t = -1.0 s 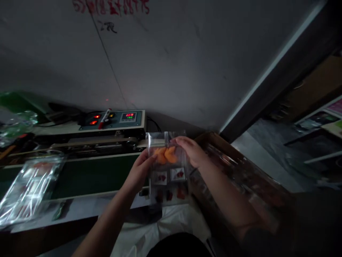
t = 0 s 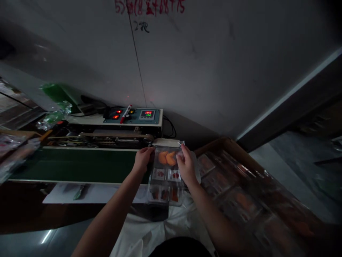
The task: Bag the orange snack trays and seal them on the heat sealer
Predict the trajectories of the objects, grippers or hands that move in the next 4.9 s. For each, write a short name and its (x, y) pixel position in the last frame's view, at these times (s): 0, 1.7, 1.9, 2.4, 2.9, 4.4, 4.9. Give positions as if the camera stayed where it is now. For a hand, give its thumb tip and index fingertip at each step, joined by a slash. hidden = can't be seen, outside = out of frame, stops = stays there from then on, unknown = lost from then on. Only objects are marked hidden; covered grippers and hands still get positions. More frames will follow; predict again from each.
bagged orange snack tray: (167, 173) (105, 155) (105, 155) (105, 155) (105, 155) hidden hidden
bagged orange snack tray: hidden (248, 157) (274, 147) (217, 181) (173, 176) (144, 154) (144, 154)
right hand: (178, 155)/(180, 145) (253, 163)/(251, 165) (274, 142)/(270, 151) (217, 142)/(208, 141) (185, 157)/(185, 147) (231, 165)/(229, 161) (244, 170)/(243, 167)

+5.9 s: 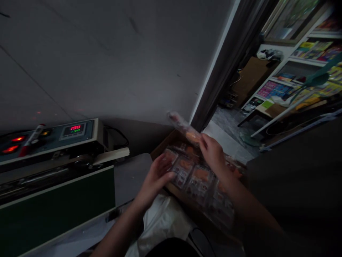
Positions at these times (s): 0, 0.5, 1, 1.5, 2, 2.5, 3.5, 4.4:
bagged orange snack tray: (184, 128) (121, 173) (81, 209) (113, 215) (82, 246) (88, 234) (90, 228) (87, 245)
left hand: (172, 174)/(165, 156) (135, 178)/(137, 172) (134, 225)/(151, 205) (117, 190)/(123, 178) (95, 204)/(103, 194) (93, 205)/(101, 195) (91, 204)/(98, 192) (89, 210)/(99, 197)
right hand: (199, 142)/(197, 138) (176, 171)/(178, 151) (151, 142)/(147, 144) (118, 165)/(121, 161) (137, 186)/(139, 180) (129, 170)/(136, 168) (133, 162)/(133, 160) (132, 166)/(129, 159)

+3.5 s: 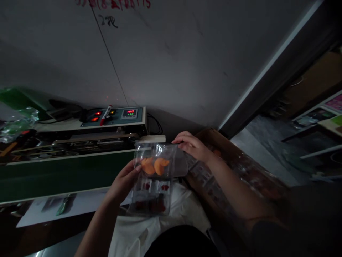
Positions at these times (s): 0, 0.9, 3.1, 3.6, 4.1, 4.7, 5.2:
bagged orange snack tray: (153, 180) (152, 190) hidden hidden (55, 171) (55, 171) hidden
bagged orange snack tray: hidden hidden (259, 166) (277, 151) (185, 144) (171, 163) (163, 175)
right hand: (178, 145)/(174, 143) (177, 148)/(174, 141) (270, 168)/(269, 170) (296, 154)/(298, 159) (225, 114)/(211, 115) (177, 133)/(177, 138) (186, 124)/(179, 131)

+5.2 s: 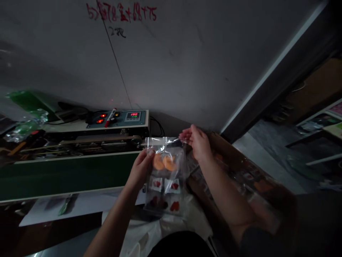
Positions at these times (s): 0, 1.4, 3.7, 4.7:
bagged orange snack tray: (165, 176) (161, 176) (106, 157) (106, 157)
bagged orange snack tray: hidden hidden (230, 149) (159, 175)
right hand: (188, 127)/(181, 134) (174, 155)/(171, 148) (239, 143)/(236, 145) (172, 152)/(171, 145)

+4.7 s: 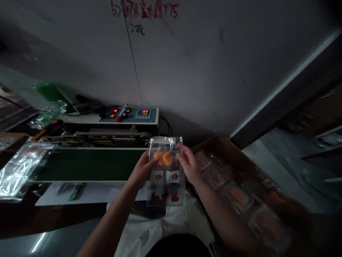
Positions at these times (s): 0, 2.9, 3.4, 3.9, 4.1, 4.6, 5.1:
bagged orange snack tray: hidden (254, 162) (227, 143) stops
bagged orange snack tray: hidden hidden hidden hidden (250, 150) (230, 173) (177, 176)
left hand: (158, 158)/(156, 153) (170, 172)/(168, 168) (164, 179)/(162, 175) (170, 176)/(167, 174) (184, 170)/(181, 169) (185, 164)/(183, 159) (161, 153)/(160, 153)
right hand: (181, 151)/(180, 144) (269, 161)/(268, 160) (229, 142)/(231, 144) unknown

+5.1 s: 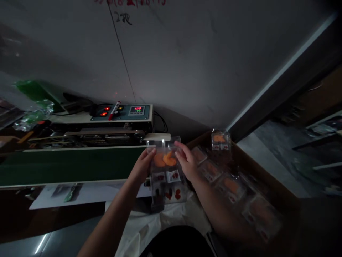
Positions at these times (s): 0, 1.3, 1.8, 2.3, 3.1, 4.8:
bagged orange snack tray: (221, 141) (221, 141) (221, 139) (231, 134) (165, 171) (152, 147)
bagged orange snack tray: (166, 173) (135, 165) (140, 136) (140, 136) (140, 136) hidden
left hand: (155, 151)/(155, 150) (121, 147)/(122, 149) unknown
right hand: (178, 152)/(177, 142) (149, 147)/(150, 138) (227, 129)/(235, 130) (238, 128)/(243, 124) (179, 152)/(176, 144) (221, 165)/(223, 164)

